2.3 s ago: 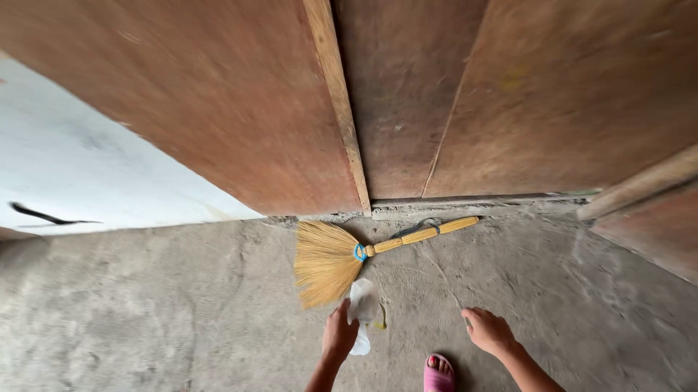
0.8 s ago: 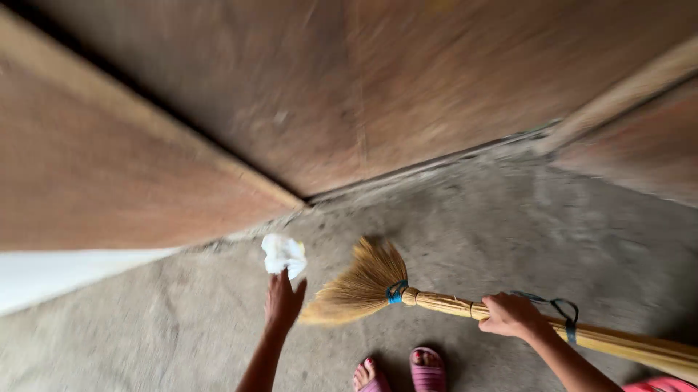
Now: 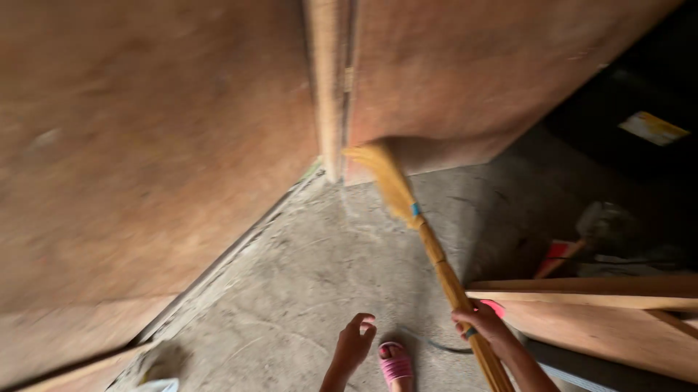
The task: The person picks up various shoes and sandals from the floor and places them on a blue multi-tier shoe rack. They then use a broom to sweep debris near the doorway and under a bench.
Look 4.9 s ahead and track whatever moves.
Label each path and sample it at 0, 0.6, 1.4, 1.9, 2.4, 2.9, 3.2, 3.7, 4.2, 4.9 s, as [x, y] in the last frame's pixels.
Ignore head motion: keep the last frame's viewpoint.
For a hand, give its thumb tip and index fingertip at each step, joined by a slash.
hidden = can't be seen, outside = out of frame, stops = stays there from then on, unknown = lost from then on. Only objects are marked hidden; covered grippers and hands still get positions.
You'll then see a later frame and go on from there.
straw broom with blue binding: [426, 236] [502, 227] [436, 169] [338, 222] [386, 158] [309, 248] [346, 172] [268, 289] [340, 197] [253, 283]
small white plastic bag: [159, 385] [159, 385] [159, 385] [159, 385] [159, 385] [159, 385] [159, 385] [159, 385] [159, 385] outside
bunch of yellow-green peel scraps: hidden hidden [186, 382] [186, 382] [186, 382] [186, 382] [186, 382] [186, 382] [186, 382] [163, 361]
left hand: [373, 328]/[371, 317] [394, 314]/[397, 305] [393, 306]/[391, 297] [371, 319]/[369, 308] [358, 325]/[356, 315] [341, 328]/[339, 318] [320, 331]/[322, 323] [328, 347]/[329, 339] [329, 339]/[330, 329] [327, 353]/[329, 344]
right hand: [453, 316]/[455, 315] [496, 235]/[490, 244] [485, 220]/[483, 223] [375, 235]/[378, 242] [424, 168]/[435, 181] [405, 227]/[398, 239] [433, 179]/[434, 190] [352, 278]/[352, 291] [393, 205]/[401, 209] [388, 255]/[371, 258]

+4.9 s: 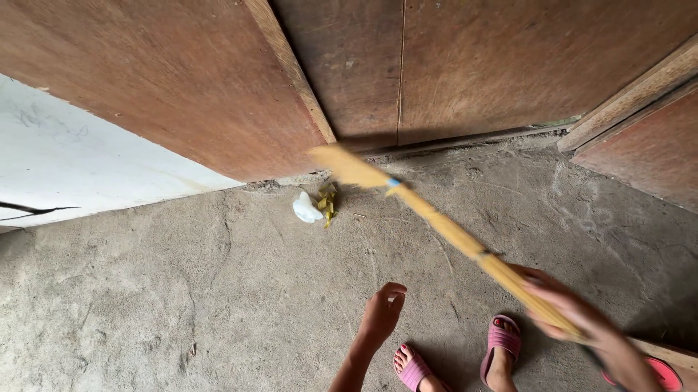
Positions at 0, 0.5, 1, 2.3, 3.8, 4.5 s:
straw broom with blue binding: [422, 208] [414, 237] [438, 217] [556, 205] [499, 226] [401, 240]
small white plastic bag: [306, 207] [303, 208] [296, 222] [317, 208] stops
left hand: [402, 296]/[407, 291] [412, 298]/[416, 293] [411, 295]/[415, 291] [428, 285]/[431, 282] [427, 271]/[427, 272] [420, 277]/[419, 278]
right hand: [526, 283]/[502, 270] [422, 288]/[431, 284] [557, 316]/[539, 289] [519, 254]/[529, 250] [551, 359]/[556, 330] [427, 331]/[432, 309]

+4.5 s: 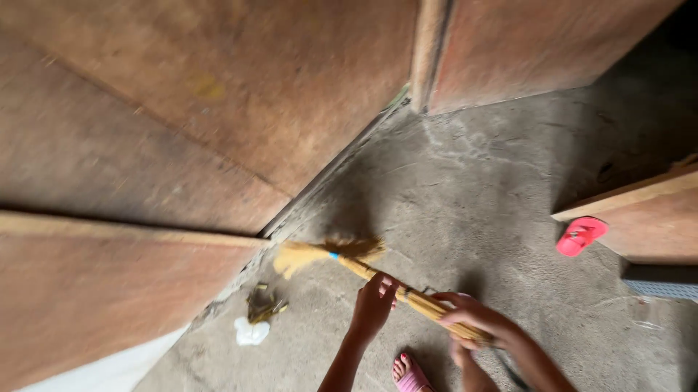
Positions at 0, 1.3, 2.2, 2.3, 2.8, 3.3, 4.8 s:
straw broom with blue binding: [357, 267] [399, 285] outside outside outside outside outside
left hand: [395, 284]/[396, 285] [364, 299]/[367, 295] [405, 353]/[404, 353] [407, 350]/[406, 353] [421, 380]/[424, 381] [402, 361]/[406, 364] [412, 378]/[415, 380]
right hand: [439, 322]/[428, 298] [403, 336]/[391, 334] outside outside outside outside outside

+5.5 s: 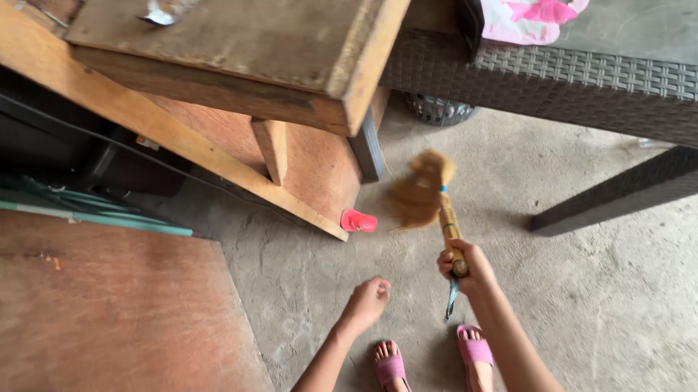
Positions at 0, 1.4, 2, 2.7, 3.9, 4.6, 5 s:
straw broom with blue binding: [446, 207] [304, 295] [166, 161] [119, 202] [38, 358] [22, 387] outside
left hand: [386, 294]/[386, 288] [259, 323]/[262, 317] [198, 333]/[199, 326] [134, 380]/[138, 370] outside outside outside
right hand: [447, 242]/[446, 244] [358, 304]/[353, 284] [229, 214]/[227, 188] [211, 193]/[208, 177] [85, 318]/[82, 308] [85, 327]/[80, 320] outside

